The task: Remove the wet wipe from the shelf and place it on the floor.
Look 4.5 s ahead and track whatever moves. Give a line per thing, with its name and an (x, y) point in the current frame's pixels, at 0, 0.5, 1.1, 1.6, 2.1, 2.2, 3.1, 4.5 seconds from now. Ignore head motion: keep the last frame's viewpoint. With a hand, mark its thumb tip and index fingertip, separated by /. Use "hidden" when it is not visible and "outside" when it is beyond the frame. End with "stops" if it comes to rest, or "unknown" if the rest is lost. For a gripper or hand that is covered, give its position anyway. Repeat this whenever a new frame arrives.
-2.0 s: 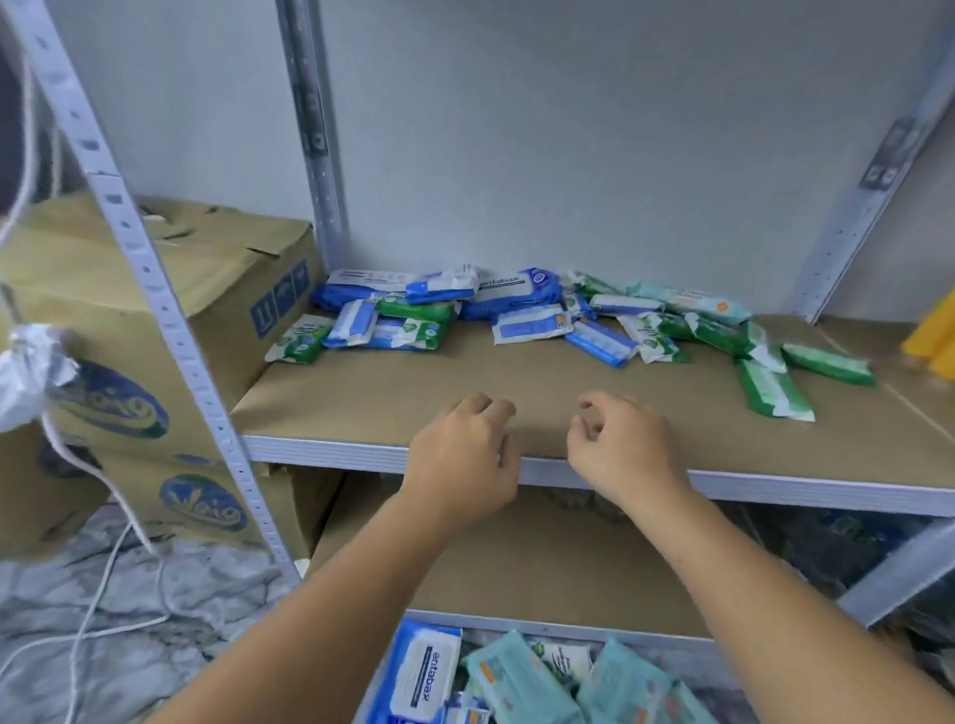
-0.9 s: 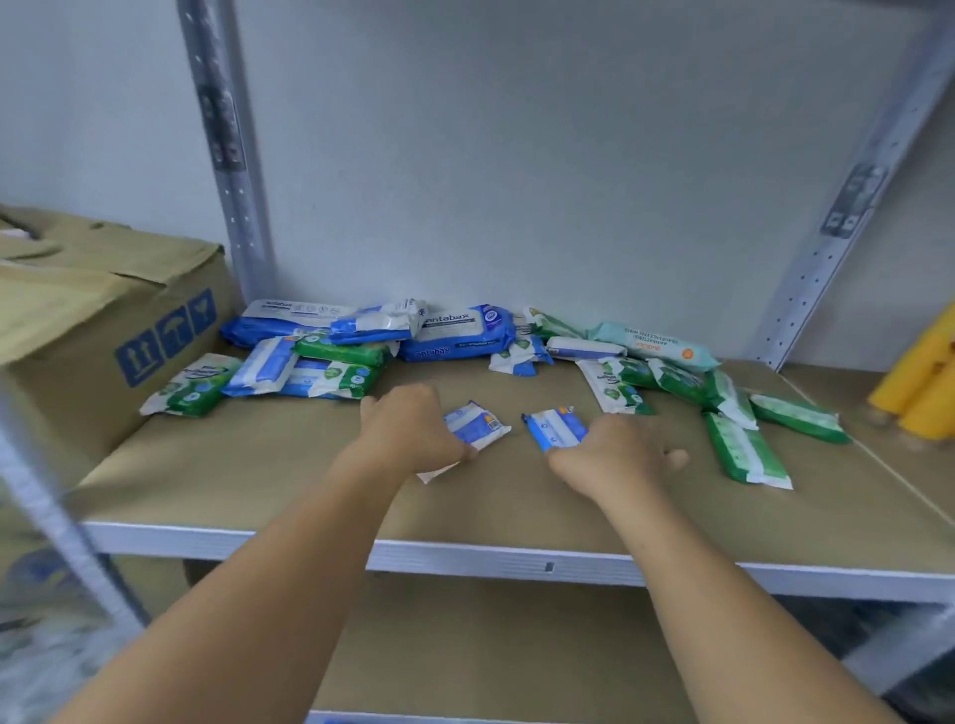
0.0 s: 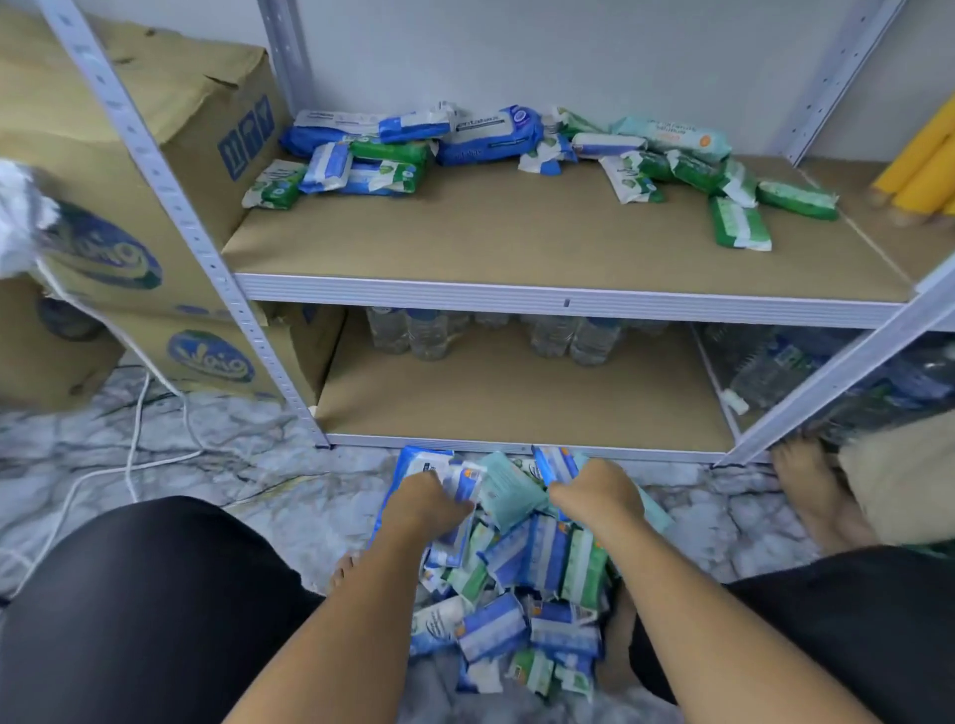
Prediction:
small blue and white wipe pack: (457, 481) (477, 506) (481, 511) stops
small blue wipe pack: (557, 467) (554, 537) (576, 563) stops
small green and white wipe pack: (630, 178) (630, 178) (630, 178) (630, 178) (627, 172) (631, 176) (613, 188) (571, 522)
small green wipe pack: (740, 224) (740, 224) (740, 224) (740, 224) (738, 212) (734, 213) (757, 229) (688, 584)
left hand: (470, 501)/(437, 501) (499, 529)/(464, 503) (511, 501)/(484, 478) (624, 317)/(617, 292) (663, 210)/(657, 182) (668, 206)/(659, 169) (639, 190)/(608, 193) (582, 541)/(558, 512)
right hand: (561, 492)/(580, 498) (551, 555)/(579, 518) (561, 501)/(588, 484) (707, 293)/(720, 278) (729, 213)/(758, 201) (716, 213)/(746, 214) (742, 230)/(770, 223) (679, 582)/(700, 550)

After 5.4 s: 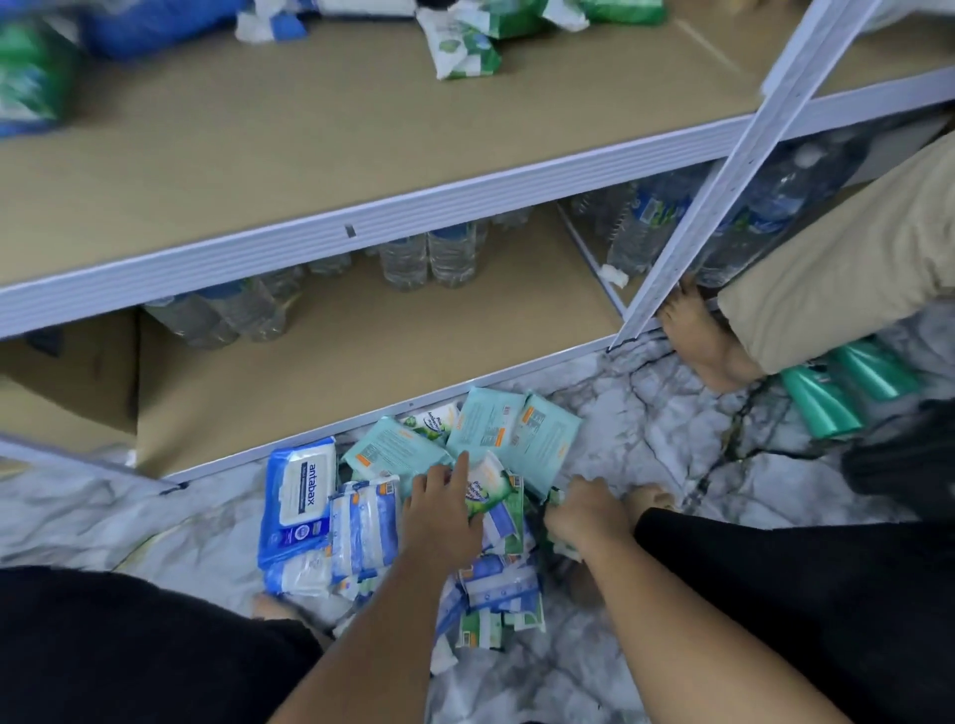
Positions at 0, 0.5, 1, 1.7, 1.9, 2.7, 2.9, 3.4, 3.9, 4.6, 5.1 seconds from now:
small green and white wipe pack: (458, 45) (458, 45) (458, 45) (438, 46) (430, 49) (444, 173) (484, 284) (444, 415) (444, 411) (436, 413) (436, 413)
small green wipe pack: (564, 10) (564, 10) (564, 10) (544, 8) (563, 27) (601, 164) (602, 245) (555, 394) (531, 422) (538, 428) (538, 428)
left hand: (481, 510)/(459, 448) (489, 422)/(476, 388) (482, 143)/(474, 124) (456, 51)/(415, 49) (433, 60)/(391, 68) (450, 223)/(415, 176) (489, 326)/(459, 282) (451, 433)/(426, 419) (433, 425)/(422, 402) (432, 415)/(428, 392) (454, 251)/(468, 195)
right hand: (550, 509)/(567, 491) (550, 369)/(562, 344) (597, 123)/(602, 101) (538, 38)/outside (555, 37)/(572, 42) (603, 167)/(635, 191) (611, 256)/(636, 266) (560, 415)/(576, 410) (520, 438)/(544, 408) (518, 407)/(535, 399) (569, 248)/(584, 214)

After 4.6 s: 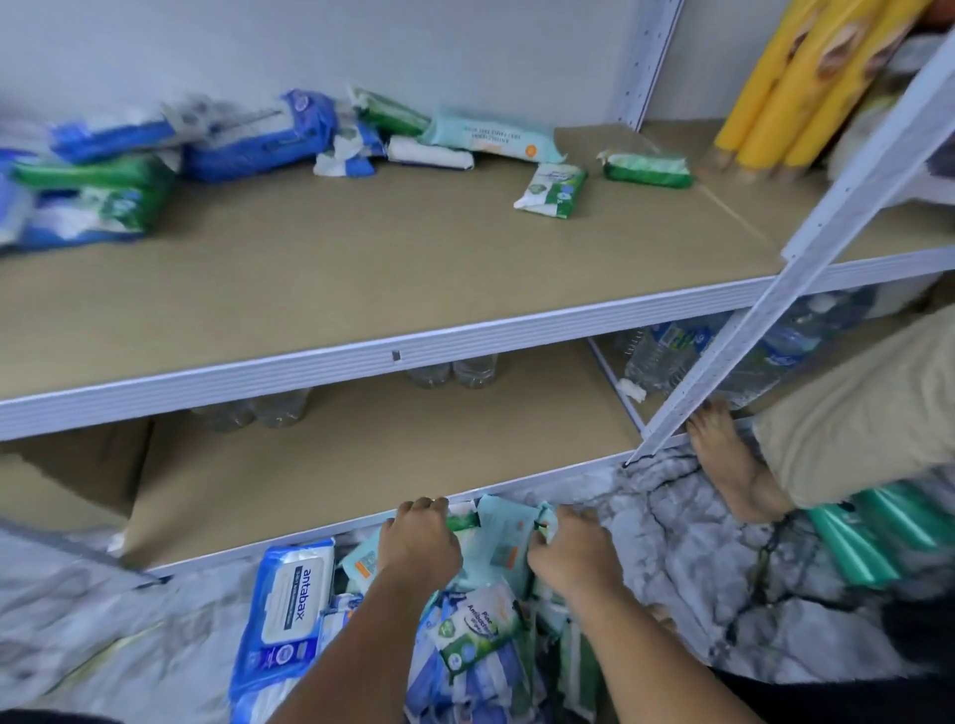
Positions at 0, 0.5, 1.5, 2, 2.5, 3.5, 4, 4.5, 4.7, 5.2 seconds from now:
small green and white wipe pack: (551, 190) (551, 190) (562, 183) (528, 223) (562, 327) (547, 502) (535, 497) stops
small green wipe pack: (646, 170) (646, 170) (633, 168) (633, 235) (666, 341) (594, 524) (594, 512) stops
left hand: (444, 532)/(442, 503) (499, 392)/(516, 338) (564, 185)/(559, 192) (535, 226)/(501, 220) (588, 350)/(549, 324) (547, 505)/(537, 479) (527, 487)/(525, 474) (496, 394)/(508, 371) (447, 307)/(468, 283) (332, 210)/(334, 173)
right hand: (537, 532)/(554, 522) (611, 397)/(623, 361) (635, 172)/(655, 138) (638, 245)/(656, 238) (672, 352)/(726, 381) (599, 523)/(603, 509) (588, 509)/(595, 495) (579, 396)/(577, 374) (559, 307)/(554, 280) (434, 211)/(439, 171)

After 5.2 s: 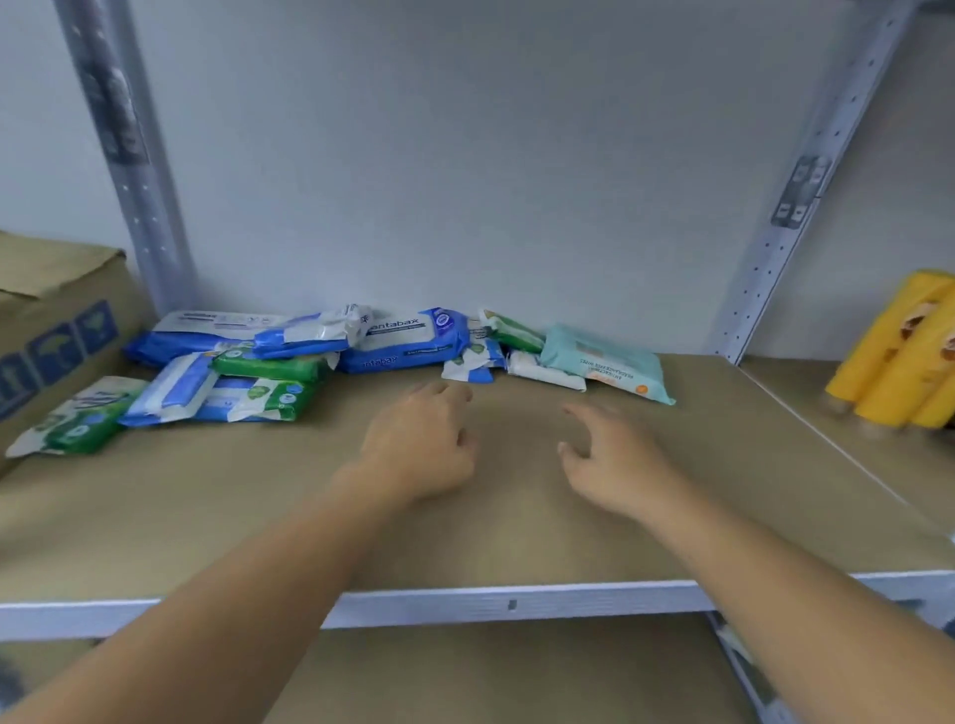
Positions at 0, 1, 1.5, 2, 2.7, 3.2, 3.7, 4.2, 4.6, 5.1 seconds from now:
small blue and white wipe pack: (469, 366) (476, 372) (483, 403) (439, 478) outside outside outside outside stops
small blue and white wipe pack: (545, 372) (564, 411) (562, 419) (604, 537) outside outside outside outside hidden hidden
left hand: (463, 426)/(469, 390) (481, 386)/(456, 368) (505, 422)/(465, 404) (433, 507)/(401, 470) outside outside outside outside outside/(419, 706) (359, 484)/(370, 448)
right hand: (560, 440)/(564, 399) (554, 430)/(589, 406) (562, 434)/(588, 431) (603, 563)/(632, 568) outside outside outside outside (583, 720)/(573, 686) (523, 460)/(534, 428)

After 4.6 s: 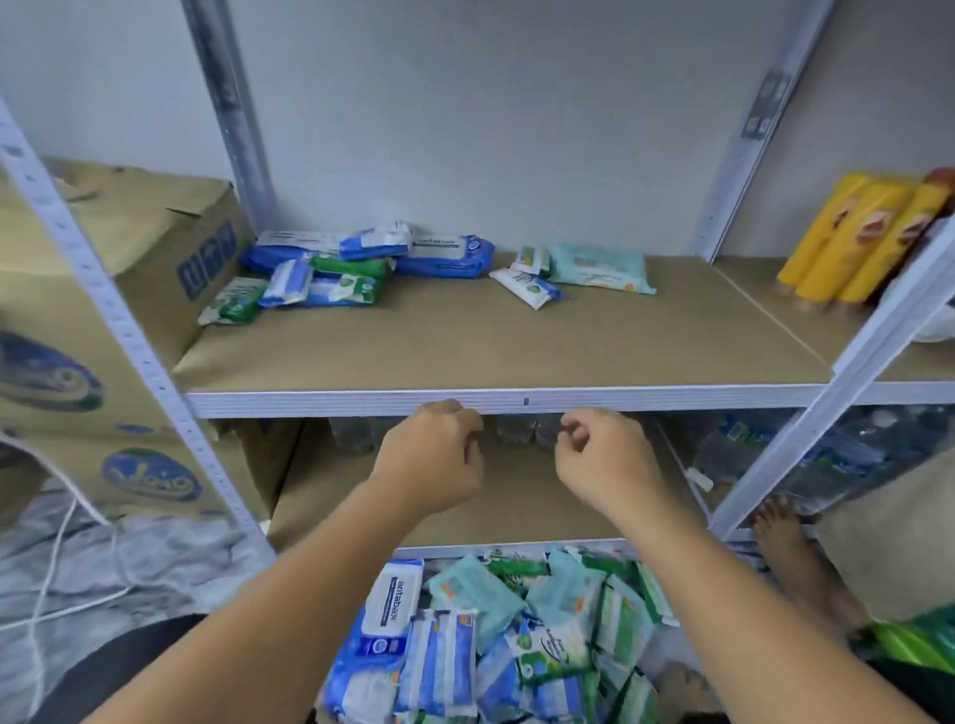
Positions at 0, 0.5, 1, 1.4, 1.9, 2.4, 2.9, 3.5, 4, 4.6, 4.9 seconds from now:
small green and white wipe pack: (354, 288) (354, 288) (357, 289) (369, 315) (396, 356) (336, 529) (335, 599) (337, 606) (329, 622) stops
small blue and white wipe pack: (525, 287) (525, 287) (512, 287) (476, 307) (443, 331) (404, 505) (424, 597) (432, 581) (440, 581) stops
left hand: (471, 446)/(475, 435) (427, 333)/(429, 315) (389, 306)/(365, 285) (381, 309)/(346, 305) (403, 350)/(369, 363) (336, 541)/(307, 538) (338, 597)/(312, 606) (333, 611)/(320, 601) (369, 547)/(364, 531) (374, 379)/(375, 353) (398, 332)/(378, 303)
right hand: (565, 435)/(561, 427) (533, 323)/(541, 304) (511, 296)/(526, 293) (475, 324)/(492, 317) (451, 340)/(466, 338) (407, 514)/(427, 511) (418, 600)/(431, 576) (424, 589)/(441, 563) (429, 548)/(440, 523) (440, 368)/(443, 347) (478, 313)/(483, 297)

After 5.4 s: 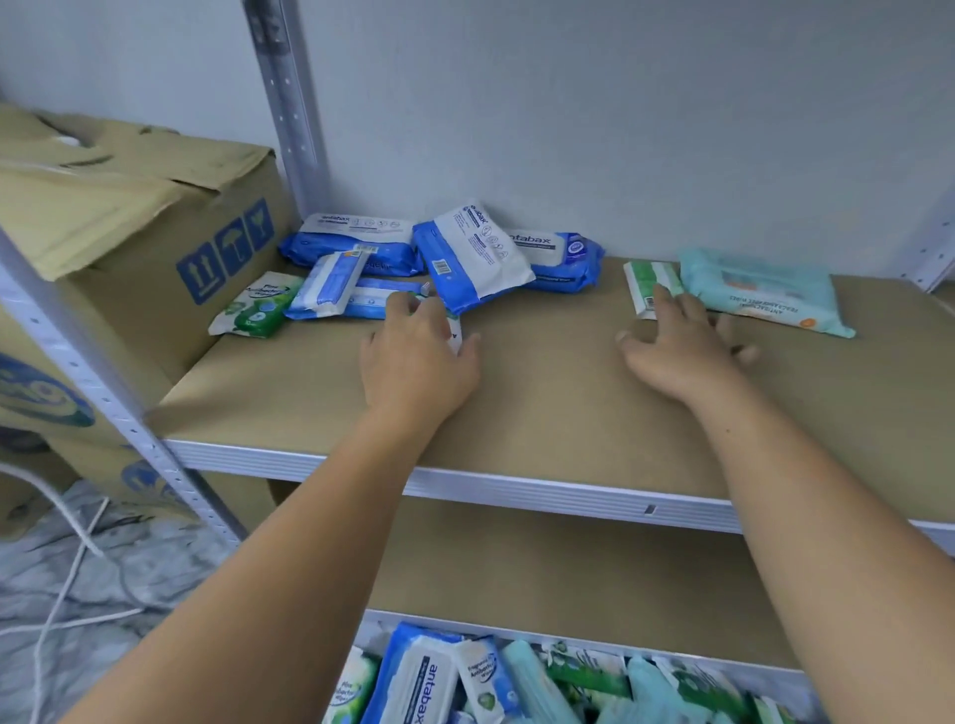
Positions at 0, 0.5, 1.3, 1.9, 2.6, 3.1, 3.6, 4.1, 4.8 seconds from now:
small green and white wipe pack: (448, 331) (442, 329) (412, 433) outside outside outside outside outside hidden
small green wipe pack: (654, 287) (635, 323) (530, 504) outside outside outside outside hidden hidden
small green and white wipe pack: (258, 305) (258, 305) (258, 305) (258, 305) (258, 305) (258, 305) (258, 305) (258, 305) (297, 328)
small blue wipe pack: (380, 297) (380, 297) (380, 297) (380, 297) (380, 297) (380, 297) (380, 297) (380, 297) (380, 322)
left hand: (473, 334)/(441, 328) (453, 345)/(402, 339) (407, 482)/(373, 464) outside outside outside (343, 619)/(367, 562) (254, 389)/(258, 349) (269, 347)/(242, 331)
right hand: (627, 331)/(660, 291) (632, 330)/(681, 326) (519, 493)/(571, 495) outside outside outside (443, 602)/(466, 571) (408, 373)/(426, 353) (380, 332)/(409, 325)

